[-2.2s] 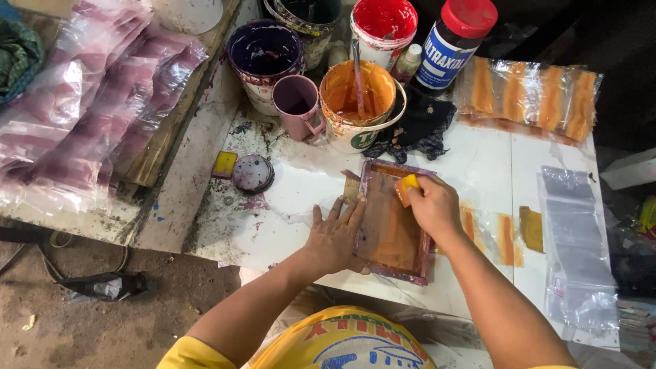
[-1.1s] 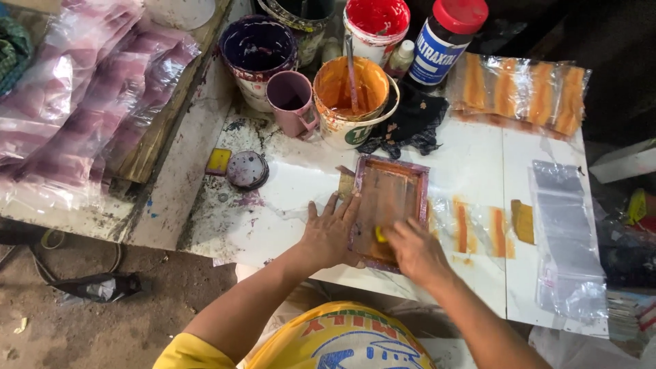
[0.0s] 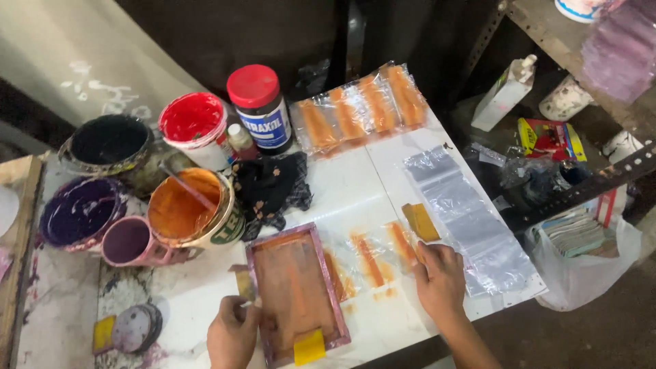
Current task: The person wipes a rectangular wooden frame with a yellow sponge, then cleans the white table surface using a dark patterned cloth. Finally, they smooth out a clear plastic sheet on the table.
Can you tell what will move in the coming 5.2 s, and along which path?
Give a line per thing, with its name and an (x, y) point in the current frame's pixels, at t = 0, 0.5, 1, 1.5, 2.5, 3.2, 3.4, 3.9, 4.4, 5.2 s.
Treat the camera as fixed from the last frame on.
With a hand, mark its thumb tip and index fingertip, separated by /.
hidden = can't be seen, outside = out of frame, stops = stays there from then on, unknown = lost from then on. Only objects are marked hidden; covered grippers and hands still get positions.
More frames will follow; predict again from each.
yellow sponge squeegee: (310, 346) (310, 346) (310, 346) (310, 346) outside outside stops
rectangular wooden screen frame: (297, 293) (302, 294) (304, 295) (305, 292) (156, 363) (151, 341) stops
clear plastic sheet with orange stripes: (367, 260) (369, 262) (372, 261) (377, 259) (356, 266) stops
left hand: (254, 308)/(245, 307) (265, 307)/(256, 310) (262, 309)/(257, 313) (263, 303)/(257, 311) outside (104, 366)/outside (111, 356)/(78, 363) (264, 294)/(253, 281) (259, 289)/(260, 296) (271, 285)/(268, 278)
right hand: (417, 262)/(418, 245) (419, 262)/(422, 247) (418, 263)/(425, 247) (423, 256)/(427, 242) (416, 263)/(419, 249) (417, 263)/(420, 247) (417, 261)/(418, 247) (424, 252)/(429, 245) (432, 255)/(431, 255) (430, 257)/(428, 240)

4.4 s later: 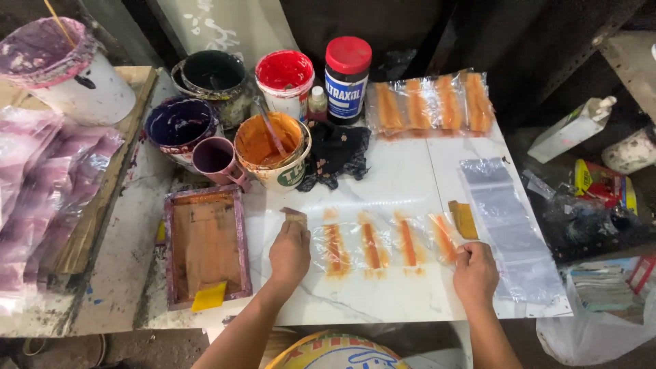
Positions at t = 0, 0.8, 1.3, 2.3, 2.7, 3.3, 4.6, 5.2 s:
clear plastic sheet with orange stripes: (387, 244) (388, 241) (386, 236) (440, 146) (438, 103) stops
black floral cloth: (336, 154) (336, 154) (336, 154) (336, 154) (336, 154) (336, 154) (396, 242) (387, 240)
left hand: (303, 233)/(302, 239) (312, 234)/(311, 228) (314, 238)/(315, 242) (376, 130)/(373, 129) (383, 84)/(384, 81) (381, 139)/(379, 122) (349, 268)/(321, 234) (323, 265)/(313, 238)
right hand: (465, 252)/(464, 252) (465, 252)/(466, 237) (458, 240)/(459, 239) (514, 166)/(515, 165) (500, 116)/(500, 114) (481, 143)/(490, 128) (446, 210)/(481, 189) (390, 250)/(402, 236)

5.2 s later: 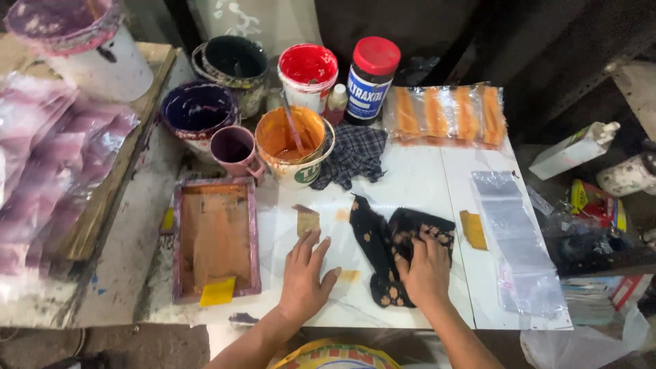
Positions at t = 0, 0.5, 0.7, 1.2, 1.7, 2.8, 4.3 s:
black floral cloth: (398, 246) (362, 238) (389, 275) (358, 254) (377, 253) (346, 269) (357, 247)
left hand: (336, 268)/(328, 239) (329, 269)/(317, 239) (331, 268)/(314, 239) (330, 266)/(312, 235) (330, 264)/(315, 236) (324, 266)/(306, 233) (326, 264)/(307, 231)
right hand: (400, 257)/(413, 243) (341, 232)/(361, 200) (372, 279)/(389, 242) (334, 253)/(350, 215) (360, 228)/(378, 202) (329, 266)/(333, 231) (333, 217)/(345, 189)

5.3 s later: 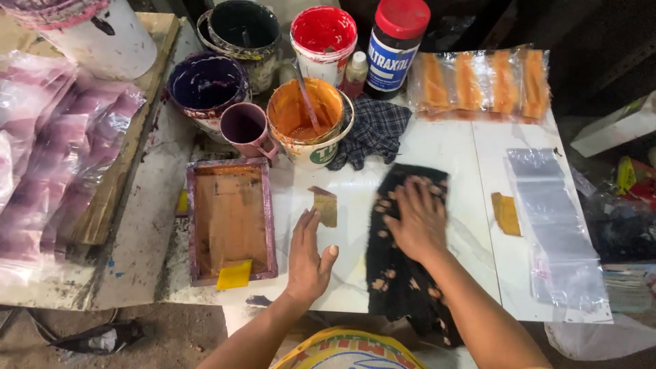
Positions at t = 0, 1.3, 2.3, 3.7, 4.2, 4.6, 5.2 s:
black floral cloth: (407, 246) (385, 263) (382, 241) (417, 269) (379, 265) (374, 254) (423, 251)
left hand: (332, 247)/(318, 214) (337, 252)/(322, 218) (362, 259)/(341, 220) (340, 255)/(327, 222) (326, 257)/(310, 220) (331, 258)/(313, 219) (330, 257)/(315, 219)
right hand: (385, 215)/(399, 187) (368, 264)/(373, 229) (356, 195)/(373, 169) (393, 274)/(404, 236) (362, 279)/(363, 245) (350, 262)/(365, 223) (403, 213)/(424, 188)

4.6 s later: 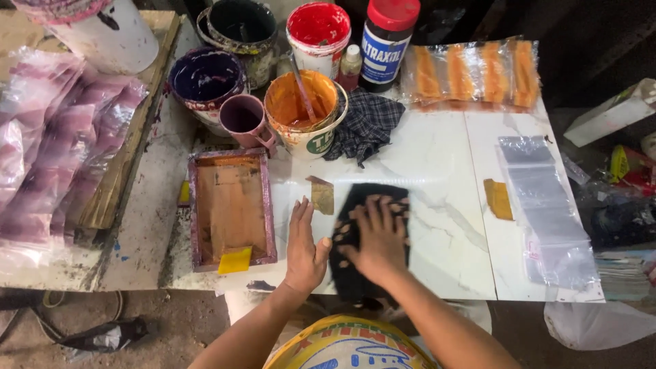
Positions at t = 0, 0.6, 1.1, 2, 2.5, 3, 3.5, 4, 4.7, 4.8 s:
black floral cloth: (370, 240) (418, 235) (382, 227) (392, 210) (434, 232) (401, 247) (352, 244) (441, 221) (442, 249) (445, 244)
left hand: (328, 240)/(310, 205) (327, 240)/(312, 205) (332, 236)/(316, 203) (340, 237)/(324, 205) (348, 241)/(329, 209) (349, 245)/(330, 209) (345, 245)/(325, 208) (350, 242)/(340, 215) (383, 271)/(374, 226) (390, 261)/(377, 217)
right hand: (347, 248)/(361, 210) (398, 199)/(417, 176) (356, 192)/(369, 166) (367, 182)/(382, 157) (410, 195)/(432, 170) (377, 256)/(385, 226) (325, 261)/(323, 219) (416, 179)/(436, 157) (415, 247)/(431, 214) (421, 221)/(437, 193)

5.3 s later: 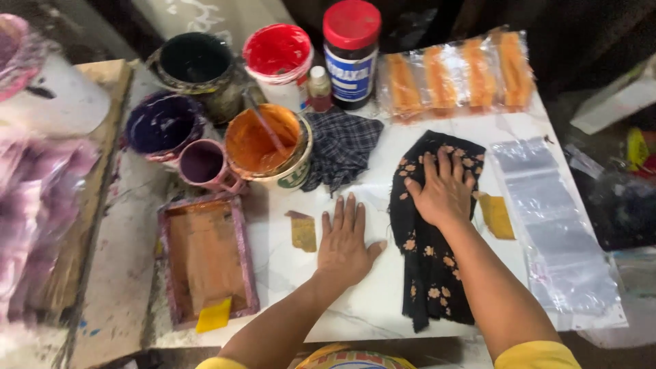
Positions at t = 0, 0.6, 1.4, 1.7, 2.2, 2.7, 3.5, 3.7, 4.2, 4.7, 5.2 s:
black floral cloth: (436, 225) (414, 272) (353, 299) (355, 292) (338, 269) (333, 252) (332, 252) (348, 277) (321, 312) (320, 312) (313, 309)
dark plaid cloth: (340, 149) (340, 149) (340, 149) (340, 149) (349, 140) (352, 137) (399, 168) (403, 170) (383, 256) (366, 206) (366, 234)
left hand: (383, 241)/(360, 206) (369, 257)/(355, 224) (364, 329)/(348, 276) (348, 307)/(343, 286) (316, 224)/(314, 194) (316, 200)/(309, 175) (317, 195)/(316, 173) (347, 253)/(342, 235) (319, 318)/(322, 298) (314, 316)/(306, 318) (304, 314)/(303, 309)
right hand: (408, 179)/(428, 157) (390, 267)/(397, 233) (373, 272)/(364, 253) (356, 214)/(355, 193) (341, 161)/(329, 144) (329, 169)/(329, 143) (388, 175)/(396, 152) (377, 185)/(374, 155) (350, 289)/(333, 257) (331, 230)/(322, 204) (318, 252)/(315, 222)

